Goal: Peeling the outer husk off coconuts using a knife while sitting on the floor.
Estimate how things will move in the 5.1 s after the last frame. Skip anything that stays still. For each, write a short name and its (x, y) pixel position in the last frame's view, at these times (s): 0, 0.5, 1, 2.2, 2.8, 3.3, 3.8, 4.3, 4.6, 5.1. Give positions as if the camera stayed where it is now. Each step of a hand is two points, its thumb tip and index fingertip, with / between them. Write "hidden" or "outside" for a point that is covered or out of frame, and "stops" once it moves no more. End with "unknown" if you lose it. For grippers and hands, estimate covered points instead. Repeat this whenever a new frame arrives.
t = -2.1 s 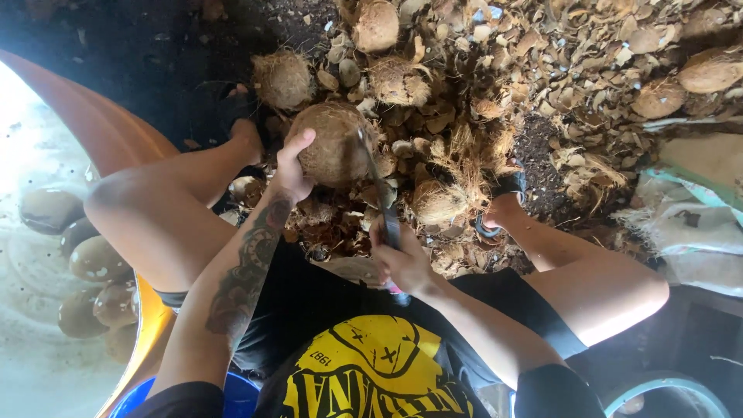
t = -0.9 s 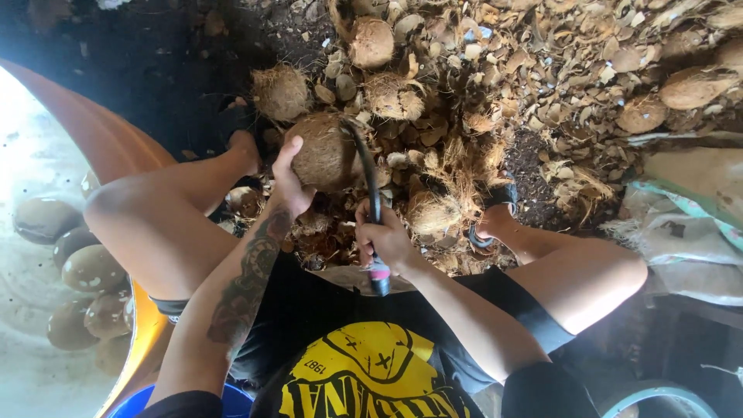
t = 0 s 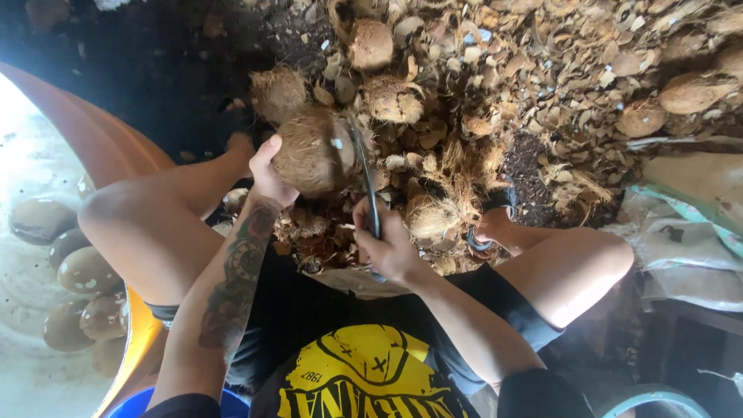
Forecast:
round brown coconut: (315, 152) (315, 166) (326, 175) (322, 173) (324, 173) (316, 163) (317, 172) (315, 165) (312, 167) (321, 161)
curved machete knife: (370, 192) (383, 206) (375, 217) (385, 224) (374, 211) (404, 214) (389, 200) (369, 213) (392, 213) (497, 256)
left hand: (275, 139)/(301, 127) (271, 144)/(305, 133) (299, 141)/(328, 144) (290, 138)/(324, 141) (295, 137)/(324, 137) (280, 127)/(318, 132) (268, 143)/(310, 139) (280, 149)/(305, 135) (265, 141)/(305, 135) (291, 147)/(316, 141)
right hand: (360, 236)/(355, 230) (375, 221)/(371, 219) (388, 229)/(389, 245) (381, 241)/(379, 232) (372, 244)/(372, 233) (377, 266)/(378, 258) (381, 226)/(378, 231) (368, 242)/(365, 246) (381, 242)/(371, 242) (404, 285)/(425, 261)

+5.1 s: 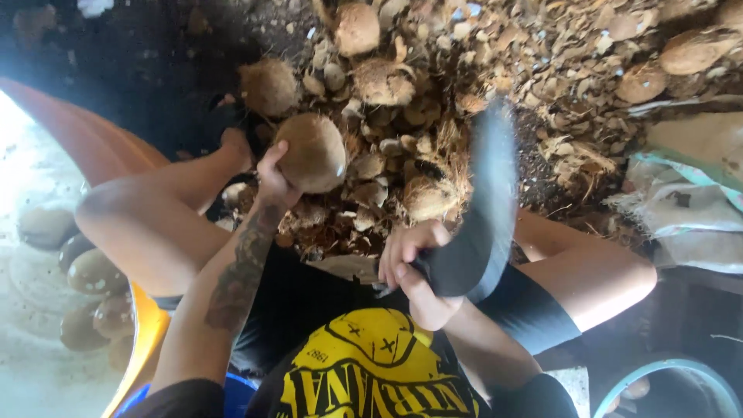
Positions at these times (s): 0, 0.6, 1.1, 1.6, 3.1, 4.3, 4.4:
round brown coconut: (310, 152) (314, 157) (306, 148) (306, 153) (313, 158) (321, 165) (319, 164)
curved machete knife: (485, 226) (426, 176) (370, 199) (366, 216) (497, 266) (474, 203) (448, 227)
left hand: (278, 139)/(303, 132) (269, 125)/(303, 122) (259, 129)/(293, 117) (262, 124)/(292, 120) (284, 140)/(303, 136) stops
right hand: (395, 265)/(412, 237) (392, 213)/(389, 230) (371, 231)/(361, 225) (364, 230)/(359, 233) (375, 250)/(372, 254) (391, 240)/(398, 217) (380, 242)/(379, 245)

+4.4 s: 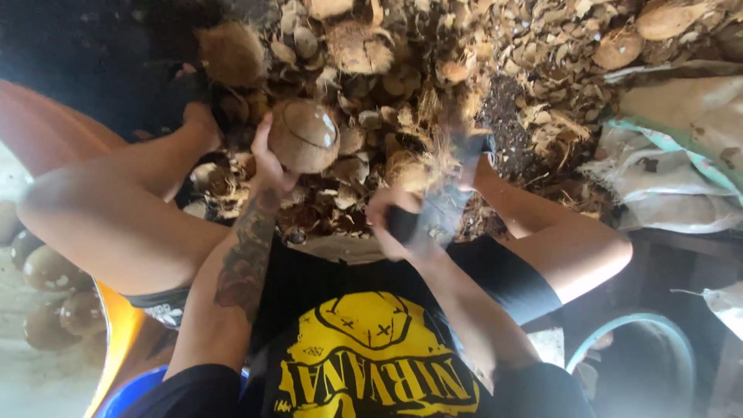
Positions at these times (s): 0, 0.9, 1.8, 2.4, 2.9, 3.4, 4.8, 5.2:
round brown coconut: (303, 137) (301, 129) (309, 143) (304, 135) (315, 135) (324, 142) (311, 152) (304, 143)
curved machete knife: (443, 200) (369, 204) (417, 162) (384, 172) (369, 194) (476, 172) (502, 235) (390, 178)
left hand: (263, 116)/(285, 110) (255, 111)/(283, 98) (270, 105)/(299, 101) (258, 118)/(278, 106) (298, 137)/(290, 120) (290, 121)/(307, 117) (275, 128)/(301, 124) (257, 124)/(292, 109)
right hand: (374, 218)/(373, 221) (368, 235)/(368, 238) (379, 233)/(376, 238) (374, 214)/(375, 223) (362, 227)/(361, 229) (398, 227)/(408, 225) (383, 231)/(389, 229) (385, 209)/(382, 218)

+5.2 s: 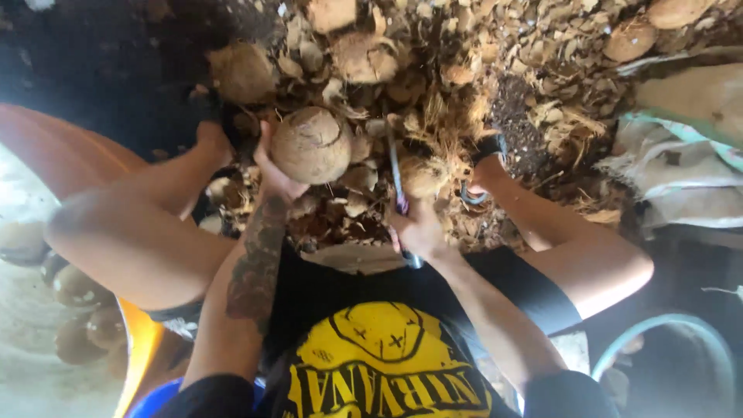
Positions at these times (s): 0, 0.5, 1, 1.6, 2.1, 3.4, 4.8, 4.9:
curved machete knife: (396, 180) (386, 204) (373, 206) (374, 208) (366, 184) (380, 183) (385, 254) (352, 183)
left hand: (266, 125)/(300, 112) (271, 124)/(297, 116) (285, 121)/(303, 116) (278, 122)/(295, 115) (283, 112)/(302, 111) (298, 123)/(311, 120) (297, 120)/(311, 120) (289, 119)/(307, 117)
right hand: (391, 211)/(388, 220) (388, 233)/(387, 241) (368, 229)/(367, 235) (362, 228)/(368, 228) (373, 222)/(379, 204) (367, 226)/(371, 220) (364, 249)/(364, 241) (369, 231)/(366, 222)

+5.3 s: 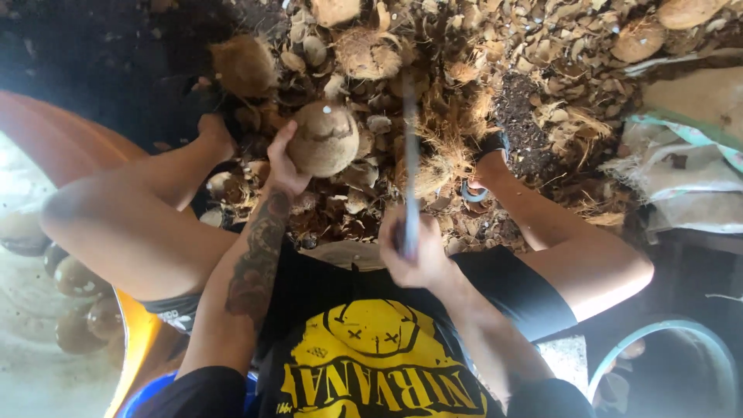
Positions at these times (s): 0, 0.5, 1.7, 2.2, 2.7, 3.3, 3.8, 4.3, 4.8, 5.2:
round brown coconut: (323, 138) (322, 143) (314, 149) (312, 140) (307, 138) (313, 145) (329, 147) (324, 140) (324, 142) (330, 144)
curved machete knife: (411, 180) (367, 190) (354, 190) (348, 182) (401, 169) (383, 179) (520, 223) (388, 179) (371, 187) (397, 214)
left hand: (289, 121)/(310, 117) (290, 129)/(307, 117) (277, 123)/(298, 122) (287, 120)/(300, 118) (265, 122)/(290, 116) (261, 127)/(300, 114) (314, 129)/(322, 123) (278, 122)/(313, 111) (292, 126)/(313, 124) (296, 124)/(318, 117)
right hand: (382, 239)/(384, 236) (367, 239)/(368, 236) (366, 236)/(365, 239) (366, 230)/(365, 213) (374, 251)/(381, 242) (371, 226)/(369, 224) (396, 234)/(408, 234) (373, 218)/(371, 216) (365, 227)/(362, 226) (368, 275)/(377, 271)

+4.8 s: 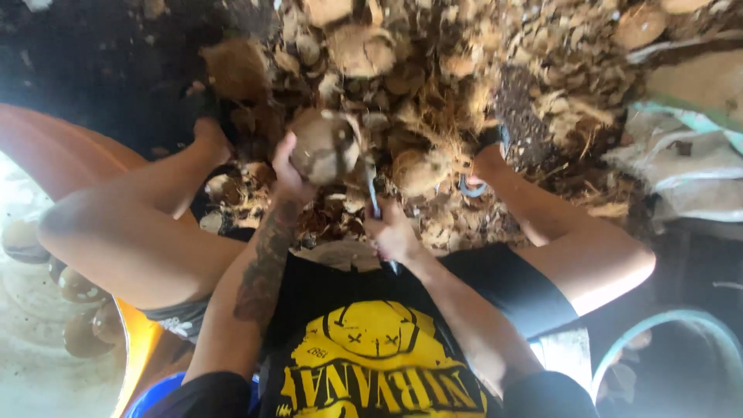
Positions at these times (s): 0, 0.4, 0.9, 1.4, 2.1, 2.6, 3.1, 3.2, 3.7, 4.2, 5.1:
round brown coconut: (323, 146) (329, 148) (319, 151) (316, 153) (300, 137) (322, 146) (314, 145) (314, 144) (322, 154) (318, 155) (304, 152)
curved machete knife: (373, 189) (398, 218) (391, 192) (368, 208) (390, 199) (367, 193) (489, 249) (431, 230) (479, 208) (387, 189) (433, 225)
left hand: (290, 132)/(311, 129) (294, 130)/(316, 122) (288, 150)/(300, 126) (279, 129)/(301, 125) (244, 125)/(281, 111) (319, 132)/(308, 120) (282, 140)/(301, 126) (279, 140)/(298, 125) (289, 132)/(312, 129) (279, 130)/(303, 123) (261, 133)/(289, 128)
right hand: (368, 230)/(365, 230) (371, 281)/(379, 277) (385, 221)/(380, 224) (367, 244)/(364, 246) (384, 232)/(381, 230) (371, 228)/(371, 227) (379, 240)/(384, 252) (370, 240)/(375, 238) (388, 230)/(394, 242) (382, 227)/(378, 230) (364, 232)/(368, 224)

